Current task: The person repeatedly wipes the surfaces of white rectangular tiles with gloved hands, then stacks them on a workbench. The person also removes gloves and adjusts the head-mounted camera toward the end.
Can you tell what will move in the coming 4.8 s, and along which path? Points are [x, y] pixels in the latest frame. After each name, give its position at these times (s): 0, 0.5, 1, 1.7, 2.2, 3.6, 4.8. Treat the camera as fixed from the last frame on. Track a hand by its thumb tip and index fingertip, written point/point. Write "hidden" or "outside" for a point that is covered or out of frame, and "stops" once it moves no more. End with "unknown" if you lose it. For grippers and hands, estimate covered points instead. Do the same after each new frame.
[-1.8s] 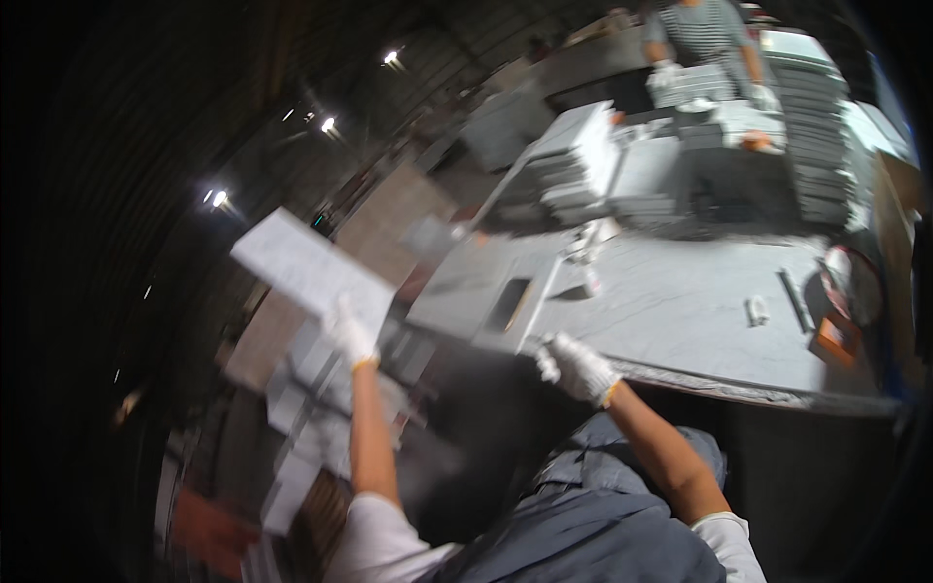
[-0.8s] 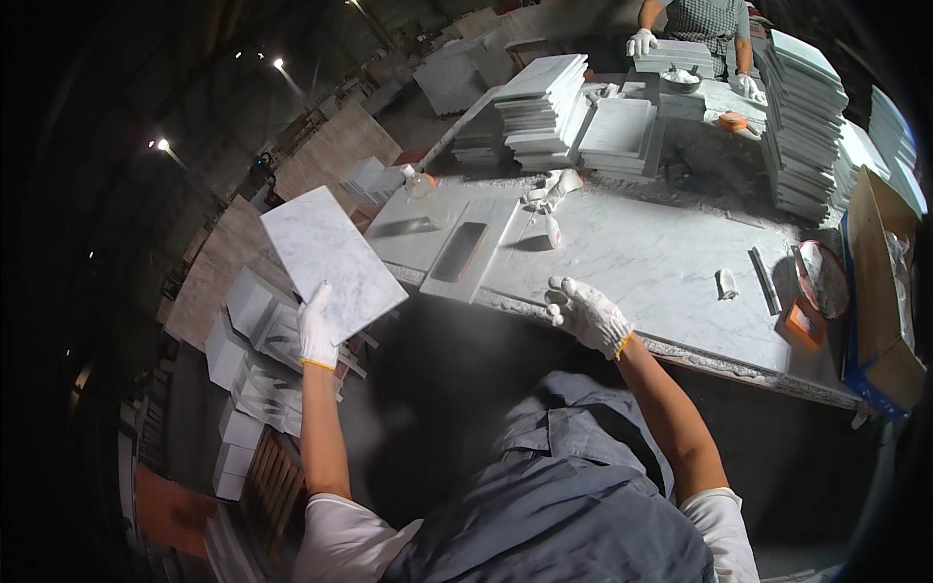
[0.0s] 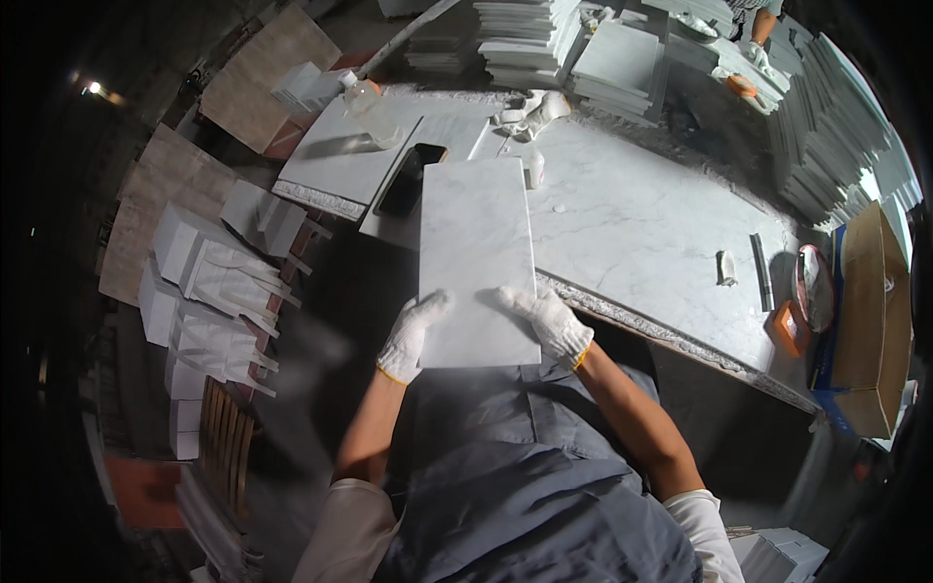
white marble tile: [477, 262] [472, 228] [463, 201] [427, 176] stops
black smartphone: [408, 179] [408, 179] [394, 165] [438, 149] [429, 159] [429, 159] [435, 153]
white glove with yellow cuff: hidden hidden hidden hidden hidden [675, 239] [726, 269]
left hand: [440, 294]/[448, 294] [413, 200]/[396, 172] [410, 176]/[384, 164] [455, 163]/[421, 143] [643, 317]/[652, 250] [722, 212]/[711, 175] [456, 176]/[436, 152]
right hand: [498, 290]/[484, 287] [491, 247]/[475, 259] [466, 225]/[454, 227] [480, 273]/[483, 277] [635, 302]/[619, 274] [722, 240]/[707, 236] [804, 218]/[793, 219]

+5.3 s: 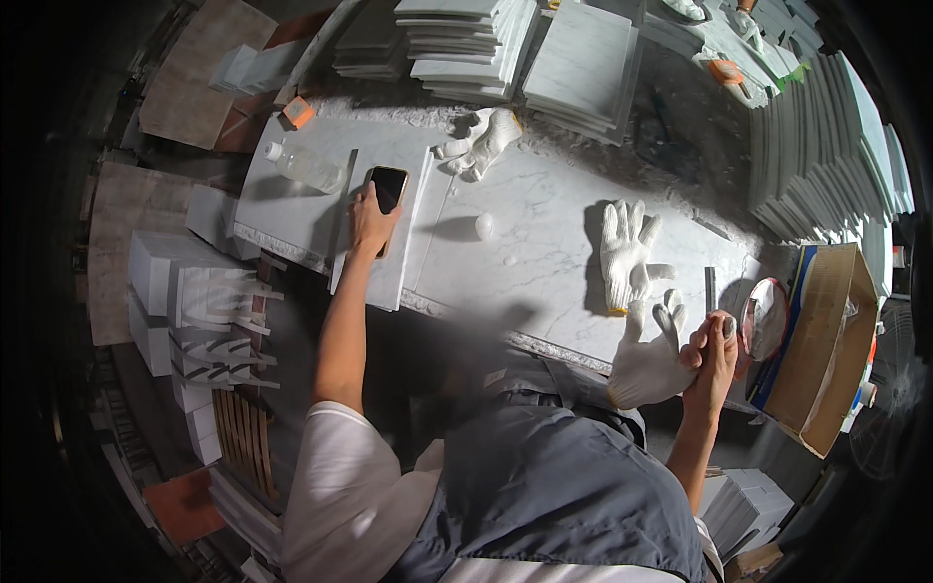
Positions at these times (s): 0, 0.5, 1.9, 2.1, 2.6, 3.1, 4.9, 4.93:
white glove with yellow cuff: [625, 257] [625, 257] [587, 287] [601, 365] [738, 349] [781, 401] hidden hidden
white glove with yellow cuff: [650, 361] [645, 351] [599, 377] [640, 378] [714, 402] [748, 404] [831, 478] [831, 478]
left hand: [397, 206]/[371, 181] [399, 214]/[365, 185] [567, 358]/[567, 288] [581, 330]/[592, 307] [694, 392]/[712, 339] [779, 420]/[787, 383] [813, 501]/[821, 502] [796, 524]/[805, 526]
right hand: [722, 318]/[710, 319] [686, 307]/[679, 296] [577, 333]/[578, 313] [598, 319]/[599, 296] [750, 358]/[753, 332] [799, 561]/[816, 550] [782, 557]/[780, 557] [784, 555]/[781, 555]

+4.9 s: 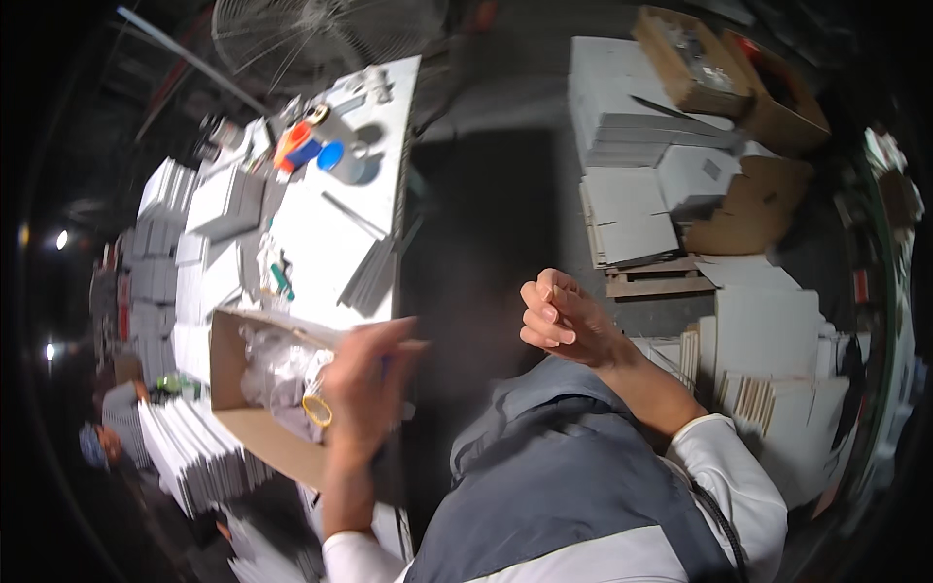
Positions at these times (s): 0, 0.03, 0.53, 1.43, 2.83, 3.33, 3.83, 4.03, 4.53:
left hand: [390, 344]/[377, 324] [449, 346]/[438, 314] [476, 329]/[468, 331] [457, 338]/[460, 335] [470, 354]/[475, 356] [450, 344]/[451, 343] [451, 338]/[451, 341] [464, 341]/[462, 345] [474, 356]/[471, 360]
right hand: [555, 287]/[552, 305] [547, 286]/[545, 305] [489, 331]/[470, 332] [492, 371]/[483, 358] [508, 384]/[489, 375] [490, 366]/[476, 357] [497, 366]/[472, 354] [507, 364]/[479, 357] [513, 364]/[482, 363]

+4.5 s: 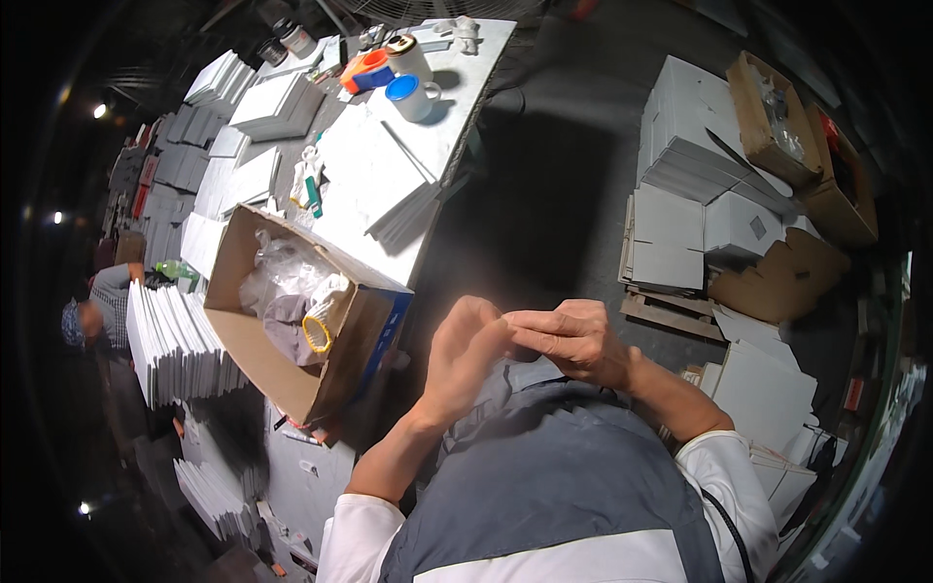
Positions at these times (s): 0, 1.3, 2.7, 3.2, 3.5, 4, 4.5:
left hand: [503, 324]/[498, 327] [439, 323]/[441, 327] [427, 305]/[430, 311] [426, 300]/[425, 294] [422, 304]/[422, 303] [418, 314]/[425, 321] [401, 328]/[378, 307]
right hand: [536, 345]/[509, 334] [477, 330]/[445, 333] [460, 323]/[433, 321] [450, 313]/[427, 301] [449, 315]/[428, 307] [445, 333]/[419, 327] [438, 328]/[402, 323]

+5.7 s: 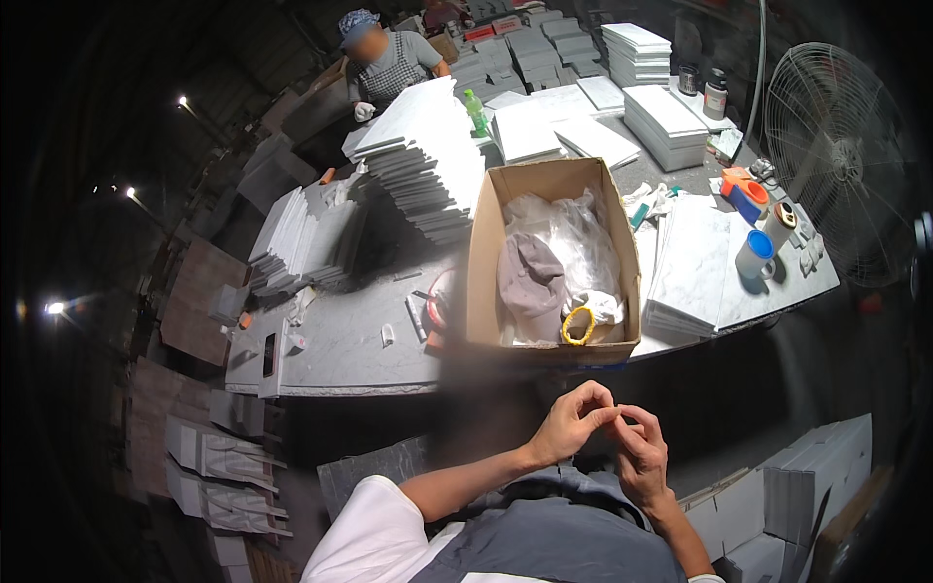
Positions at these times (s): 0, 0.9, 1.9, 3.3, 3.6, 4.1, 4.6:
left hand: [615, 408]/[610, 409] [591, 441]/[587, 444] [533, 497]/[546, 478] [513, 502]/[522, 483] [507, 506]/[518, 485] [505, 513]/[515, 492] [502, 514]/[512, 496]
right hand: [619, 442]/[607, 420] [617, 455]/[606, 435] [633, 551]/[631, 547] [627, 564]/[630, 567] [619, 570]/[626, 573] [615, 572]/[618, 573] [613, 574]/[616, 577]

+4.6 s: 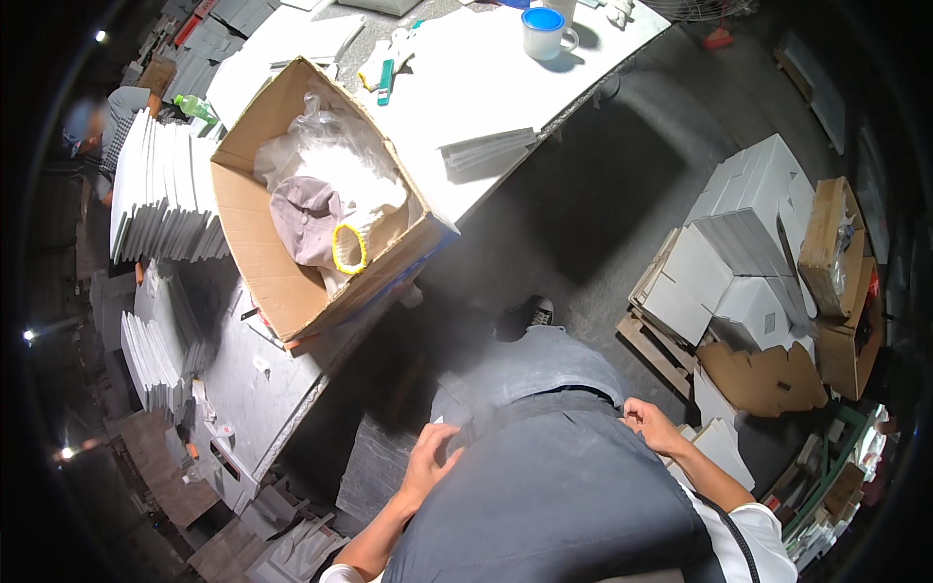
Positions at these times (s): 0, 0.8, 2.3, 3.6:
black waist bag: hidden hidden [870, 199] [85, 167]
left hand: [463, 454]/[456, 431] [431, 449]/[415, 438] [759, 242]/[796, 81] [113, 228]/[134, 225]

